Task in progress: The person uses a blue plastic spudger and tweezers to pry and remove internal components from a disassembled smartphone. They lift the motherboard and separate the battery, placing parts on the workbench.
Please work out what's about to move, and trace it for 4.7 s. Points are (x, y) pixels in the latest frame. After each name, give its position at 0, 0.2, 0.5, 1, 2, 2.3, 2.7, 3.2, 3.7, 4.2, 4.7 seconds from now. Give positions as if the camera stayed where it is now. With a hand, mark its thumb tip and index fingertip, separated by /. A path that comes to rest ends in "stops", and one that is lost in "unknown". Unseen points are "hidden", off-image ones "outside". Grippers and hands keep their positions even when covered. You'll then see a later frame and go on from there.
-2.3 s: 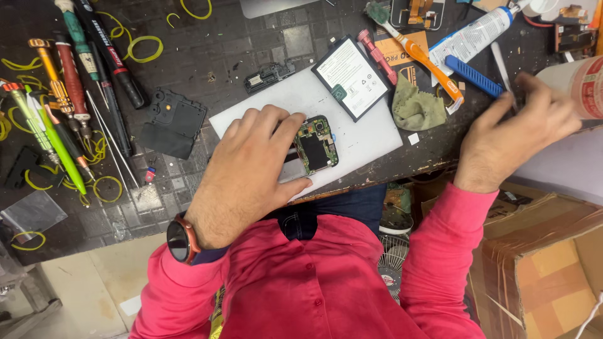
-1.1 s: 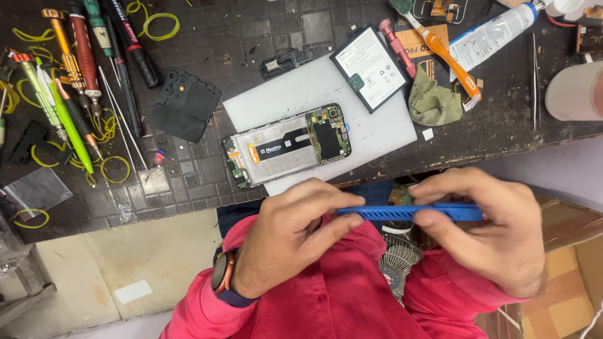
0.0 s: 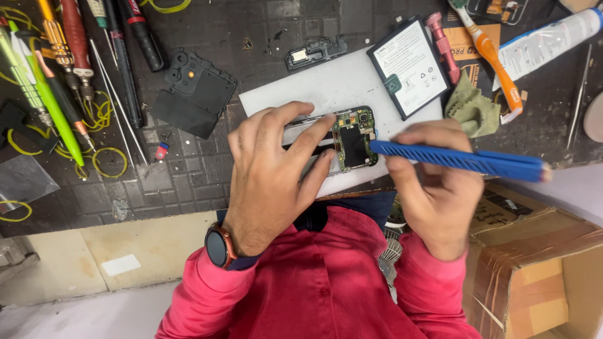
blue plastic blade tool: (460, 161) (432, 150) (450, 166) (477, 205) (478, 214) (457, 212) (468, 187) (449, 168) (439, 163) (437, 160) (438, 156)
left hand: (329, 158)/(328, 119) (328, 156)/(326, 125) (334, 158)/(333, 126) (373, 211)/(366, 193) (358, 222)/(352, 211) (355, 212)/(347, 203) (342, 189)/(340, 147) (331, 160)/(324, 136) (333, 154)/(330, 133) stops
right hand: (387, 155)/(405, 141) (393, 149)/(402, 135) (413, 165)/(418, 158) (440, 207)/(461, 178) (413, 223)/(419, 206) (376, 214)/(392, 196) (391, 183)/(400, 172) (374, 141)/(395, 137) (366, 137)/(387, 132) (363, 136)/(385, 132) (361, 135)/(377, 135)

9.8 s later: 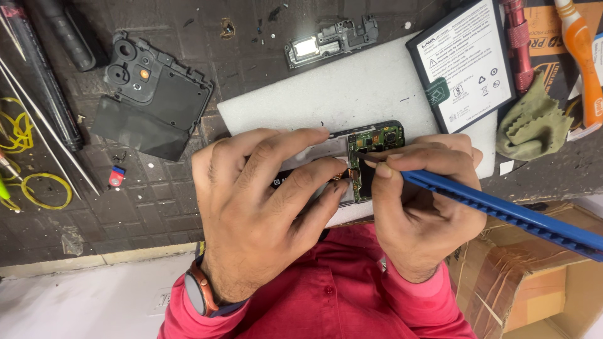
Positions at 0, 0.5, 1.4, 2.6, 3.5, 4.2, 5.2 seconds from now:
blue plastic blade tool: (495, 208) (495, 211) (515, 224) (456, 244) (440, 247) (446, 246) (473, 245)
left hand: (339, 182)/(333, 165) (340, 181)/(334, 161) (340, 184)/(341, 160) (331, 177)/(331, 153) (328, 178)/(327, 156) (328, 180)/(330, 159) (346, 186)/(338, 158)
right hand: (382, 157)/(399, 161) (389, 160)/(410, 165) (410, 161)/(434, 168) (358, 178)/(388, 191) (350, 178)/(379, 197) (355, 173)/(386, 187) (382, 168)/(421, 184)

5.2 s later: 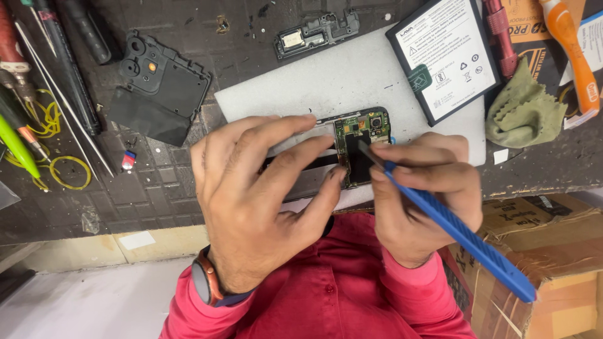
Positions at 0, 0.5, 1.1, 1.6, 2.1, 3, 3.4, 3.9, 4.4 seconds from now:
blue plastic blade tool: (456, 229) (468, 227) (467, 228) (470, 226) (469, 224) (474, 227) (486, 227) (508, 230) (552, 243)
left hand: (332, 172)/(322, 143) (323, 168)/(337, 140) (318, 167)/(328, 150) (315, 161)/(313, 149) (306, 141)/(289, 131) (55, 191)/(45, 169) (334, 203)/(307, 121) (330, 205)/(320, 125) (322, 189)/(302, 123)
right hand: (369, 156)/(404, 170) (380, 156)/(421, 171) (380, 157)/(417, 172) (380, 156)/(419, 170) (380, 155)/(420, 169) (386, 156)/(425, 170) (395, 157)/(435, 170) (414, 167)/(453, 171) (478, 184)/(494, 174)

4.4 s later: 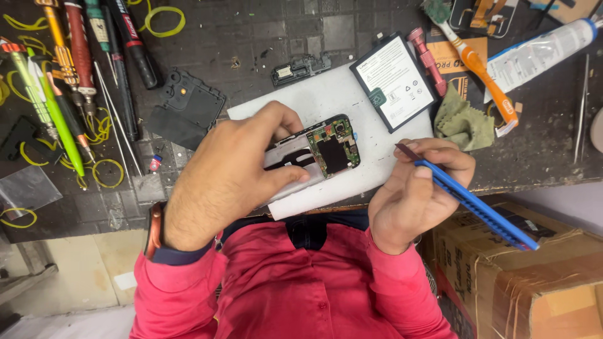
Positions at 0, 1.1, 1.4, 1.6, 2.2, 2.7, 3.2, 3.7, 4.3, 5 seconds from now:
blue plastic blade tool: (474, 203) (469, 179) (467, 176) (486, 205) (357, 191) (478, 255) (373, 262) (361, 269) (349, 268) (355, 183)
disassembled smartphone: (294, 158) (327, 167) (327, 168) (318, 165) (320, 169) (308, 166) stops
left hand: (307, 174)/(292, 123) (281, 121)/(355, 130) (285, 130)/(354, 131) (269, 129)/(342, 116) (274, 151)/(331, 109) (256, 141)/(323, 105) (249, 145)/(313, 100) (251, 150)/(312, 102) (256, 153)/(311, 102) (249, 164)/(306, 95)
right hand: (418, 165)/(430, 159) (403, 164)/(427, 157) (403, 166)/(426, 161) (407, 189)/(425, 182) (329, 175)/(335, 145) (374, 196)/(410, 178) (344, 220)/(351, 195) (348, 224)/(345, 199) (355, 216)/(350, 196) (327, 242)/(351, 171)

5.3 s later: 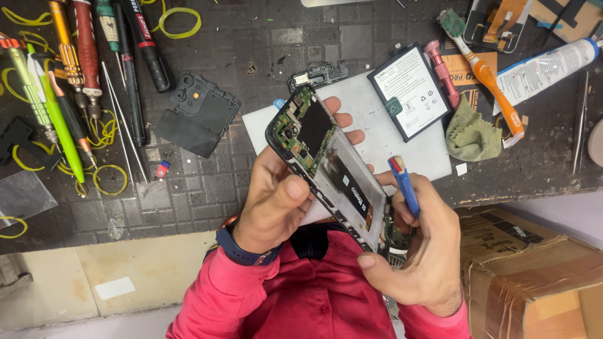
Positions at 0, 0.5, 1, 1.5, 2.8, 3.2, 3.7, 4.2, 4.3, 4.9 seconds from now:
blue plastic blade tool: (406, 188) (440, 184) (438, 193) (414, 196) (379, 222) (351, 221) (517, 244) (506, 241) (504, 239) (476, 179)
disassembled smartphone: (334, 172) (340, 177) (333, 175) (315, 173) (286, 173) (284, 162) (285, 165) (285, 172) (286, 172) (295, 168)
left hand: (295, 185)/(325, 107) (296, 189)/(321, 104) (286, 187)/(299, 110) (264, 174)/(303, 107) (214, 156)/(294, 97) (217, 150)/(301, 100) (217, 151)/(306, 105) (205, 178)/(306, 112) (209, 179)/(306, 113) (237, 170)/(312, 108)
right hand: (363, 254)/(383, 178) (378, 257)/(396, 180) (376, 266)/(393, 186) (352, 265)/(388, 176) (313, 258)/(364, 182) (310, 257)/(361, 177) (473, 238)/(474, 215) (450, 229)/(453, 221) (450, 228)/(450, 219) (418, 195)/(414, 186)

